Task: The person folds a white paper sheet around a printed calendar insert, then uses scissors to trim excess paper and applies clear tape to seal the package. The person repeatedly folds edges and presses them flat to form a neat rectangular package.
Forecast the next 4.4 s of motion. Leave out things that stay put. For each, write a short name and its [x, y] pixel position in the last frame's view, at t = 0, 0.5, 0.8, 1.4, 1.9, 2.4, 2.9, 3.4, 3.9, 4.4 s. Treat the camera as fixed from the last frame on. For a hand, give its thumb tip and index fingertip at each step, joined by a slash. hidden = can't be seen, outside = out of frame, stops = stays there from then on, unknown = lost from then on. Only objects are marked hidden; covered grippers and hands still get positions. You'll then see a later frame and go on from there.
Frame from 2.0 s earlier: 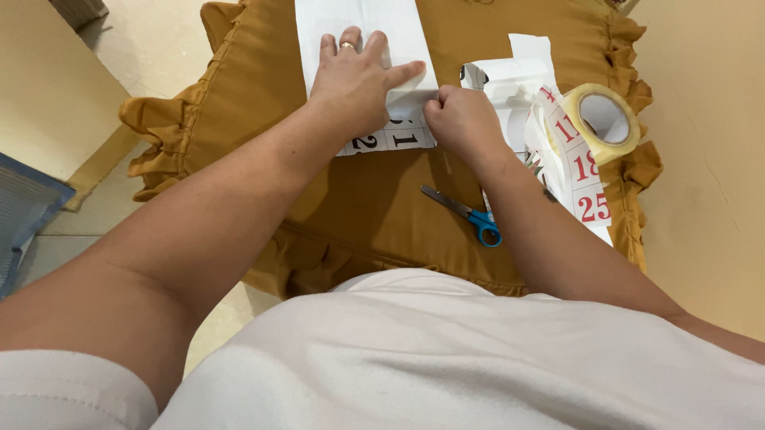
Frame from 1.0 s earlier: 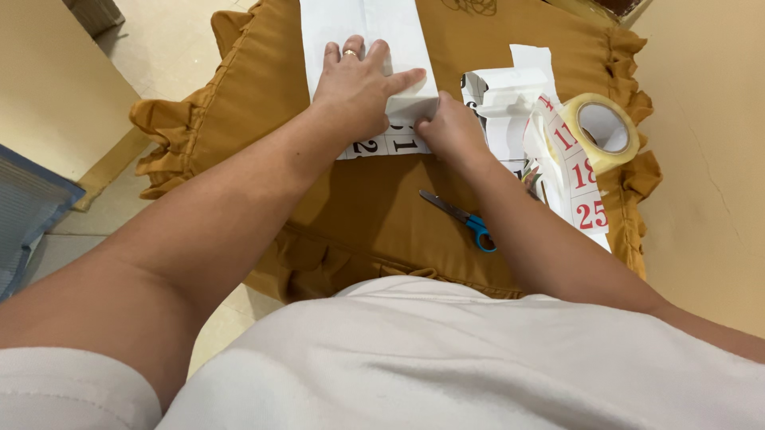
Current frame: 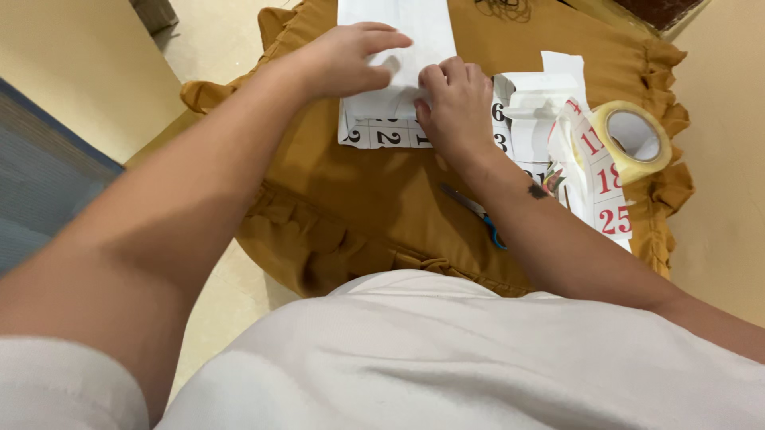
left hand: [390, 72]/[409, 40] [355, 112]/[314, 43] [354, 114]/[311, 36] [345, 107]/[326, 50] [343, 97]/[331, 35] [354, 108]/[338, 117] [349, 113]/[334, 136] [365, 134]/[331, 140] [378, 155]/[387, 127] [388, 133]/[410, 106]
right hand: [420, 104]/[424, 83] [405, 104]/[407, 84] [404, 101]/[406, 82] [404, 106]/[409, 83] [405, 109]/[408, 82] [403, 111]/[408, 85] [402, 111]/[407, 85] [405, 110]/[407, 83] [433, 114]/[431, 88] [435, 157]/[438, 133]

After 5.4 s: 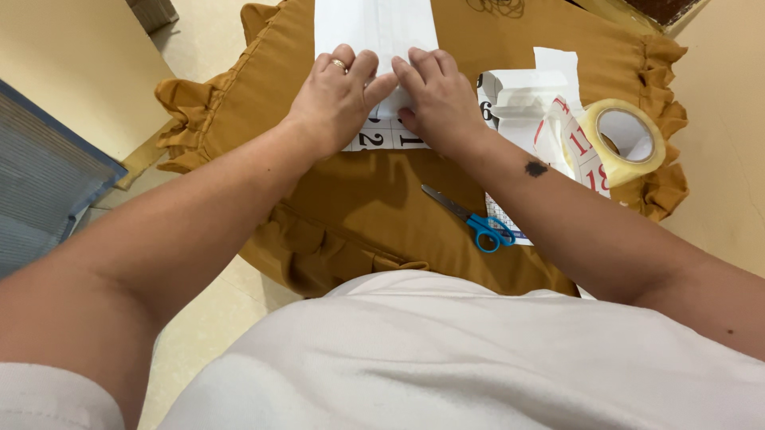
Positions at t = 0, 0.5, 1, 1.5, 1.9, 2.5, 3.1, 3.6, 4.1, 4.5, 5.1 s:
white paper-wrapped package: [375, 57] [375, 50] [376, 47] [378, 39] [381, 37] [382, 43] [381, 53] [385, 54] [399, 64] stops
roll of clear tape: [623, 140] [623, 140] [623, 140] [623, 140] [623, 140] [623, 140] [623, 140] [623, 140] [611, 118] [534, 61] [417, 128]
left hand: [360, 99]/[391, 72] [361, 108]/[386, 79] [370, 126]/[387, 87] [374, 109]/[390, 86] [373, 107]/[390, 83] [369, 103]/[387, 83] [337, 103]/[388, 79] [364, 108]/[393, 81] [484, 159]/[508, 144] [474, 56]/[489, 58] [431, 100]/[425, 102]
right hand: [405, 114]/[395, 61] [400, 116]/[395, 62] [392, 119]/[394, 70] [396, 114]/[395, 64] [419, 111]/[396, 61] [428, 101]/[396, 59] [426, 110]/[405, 64] [542, 102]/[540, 85] [580, 157]/[593, 136] [538, 121]/[564, 81] [448, 141]/[462, 116]

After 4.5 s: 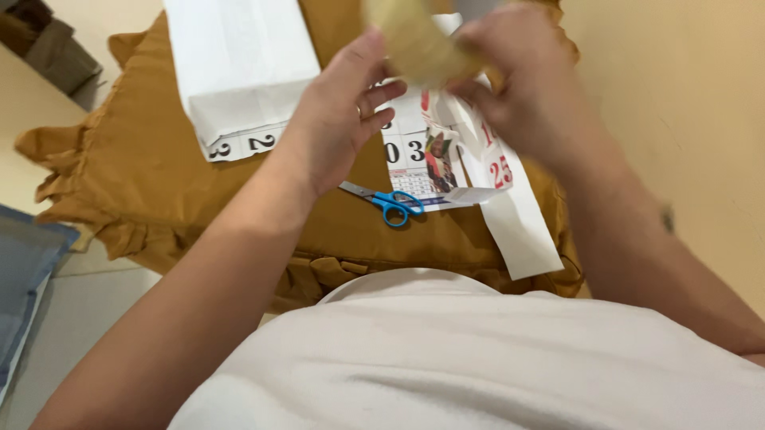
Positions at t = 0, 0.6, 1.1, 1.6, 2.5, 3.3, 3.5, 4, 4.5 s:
roll of clear tape: [424, 36] [315, 131] [332, 133] [356, 166] [286, 183] [304, 189] [311, 186] [314, 189] [313, 201]
small piece of clear tape: hidden hidden hidden hidden [410, 133] [393, 106] [391, 99] [393, 69] [346, 91]
left hand: [366, 43]/[390, 40] [327, 98]/[332, 98] [357, 123]/[343, 115] [371, 156]/[348, 157] [331, 232]/[314, 203] [348, 229]/[335, 219] [353, 225]/[340, 214] [371, 214]/[335, 193] [327, 85]/[318, 72]
right hand: [452, 94]/[464, 49] [362, 134]/[372, 106] [376, 123]/[382, 107] [405, 110]/[410, 118] [437, 98]/[423, 111] [430, 108]/[415, 109] [428, 106]/[412, 105] [418, 88]/[417, 83] [373, 91]/[375, 39]

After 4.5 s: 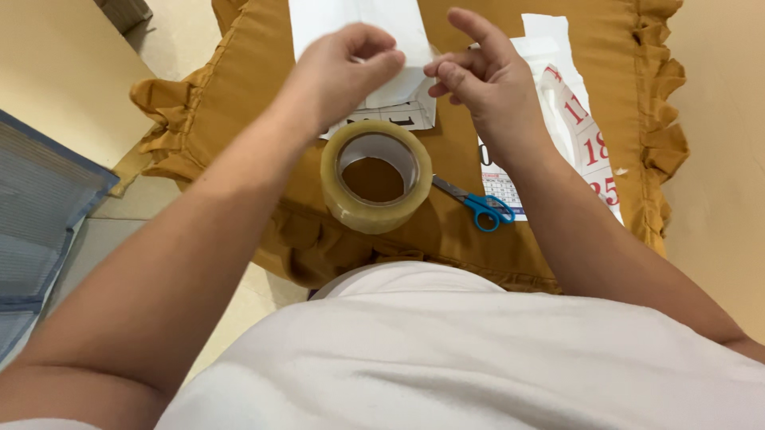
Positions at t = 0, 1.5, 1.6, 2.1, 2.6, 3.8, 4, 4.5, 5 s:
small piece of clear tape: [416, 68] [426, 91] [426, 88] [420, 89] [421, 97] [424, 105] [424, 102] [417, 93] [417, 96]
left hand: [398, 59]/[389, 46] [417, 91]/[410, 88] [421, 96]/[412, 89] [411, 60]/[414, 77] [415, 84]/[415, 97] [417, 97]/[417, 97] [418, 101]/[416, 99] [406, 93]/[405, 76] [413, 94]/[406, 79]
right hand: [444, 71]/[454, 16] [434, 96]/[437, 75] [435, 95]/[434, 77] [436, 96]/[436, 88] [433, 98]/[432, 93] [433, 104]/[433, 95] [432, 104]/[432, 96] [442, 91]/[425, 88] [430, 96]/[426, 90]

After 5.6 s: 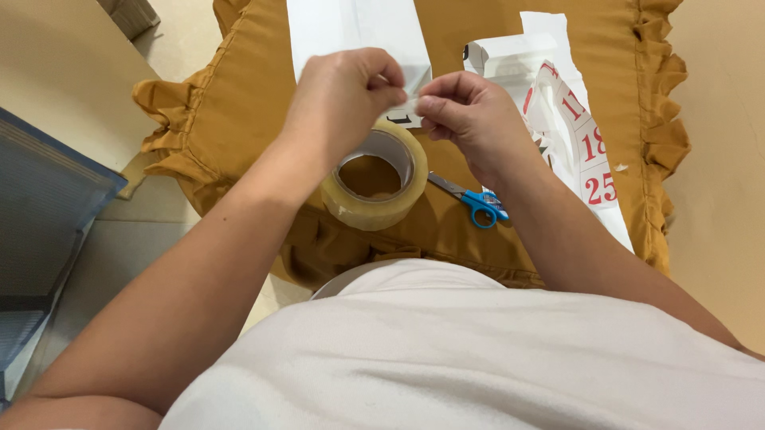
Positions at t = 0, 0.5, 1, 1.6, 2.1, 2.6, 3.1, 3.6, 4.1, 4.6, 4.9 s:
small piece of clear tape: [411, 102] [435, 106] [408, 97] [397, 98] [391, 93] [394, 98] [393, 105] stops
left hand: [395, 97]/[393, 85] [345, 72]/[351, 63] [350, 116]/[387, 59] [352, 88]/[358, 80] [344, 112]/[346, 103] [343, 124]/[343, 109] [323, 112]/[330, 106] [333, 112]/[353, 101] [332, 107]/[363, 92] [335, 111]/[368, 93] [329, 114]/[365, 96]
right hand: [427, 99]/[428, 95] [451, 102]/[451, 100] [421, 97]/[422, 95] [410, 97]/[407, 94] [405, 94]/[403, 98] [406, 96]/[403, 100] [407, 100]/[402, 103] stops

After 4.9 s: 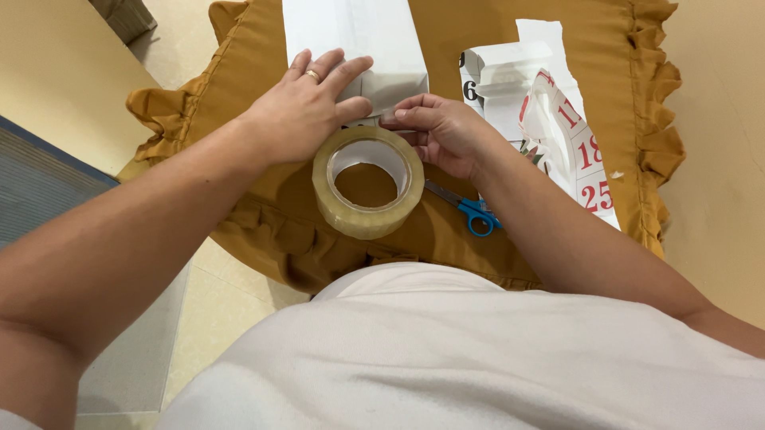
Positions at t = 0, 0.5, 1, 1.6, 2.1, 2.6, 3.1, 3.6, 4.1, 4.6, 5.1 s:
left hand: [328, 122]/[363, 105] [340, 129]/[349, 125] [328, 134]/[332, 128] [327, 126]/[359, 109] [320, 122]/[359, 110] [315, 127]/[341, 109] [317, 109]/[315, 106] [323, 85]/[313, 81] [311, 60]/[311, 72] [314, 58]/[316, 68] [338, 99]/[403, 35]
right hand: [400, 110]/[398, 108] [402, 110]/[400, 107] [404, 110]/[404, 106] [402, 111]/[402, 107] [403, 112]/[402, 109] [402, 115]/[400, 112] [399, 119]/[398, 117] [397, 118]/[406, 111] [390, 117]/[403, 114] [393, 105]/[406, 103] [395, 102]/[414, 100]

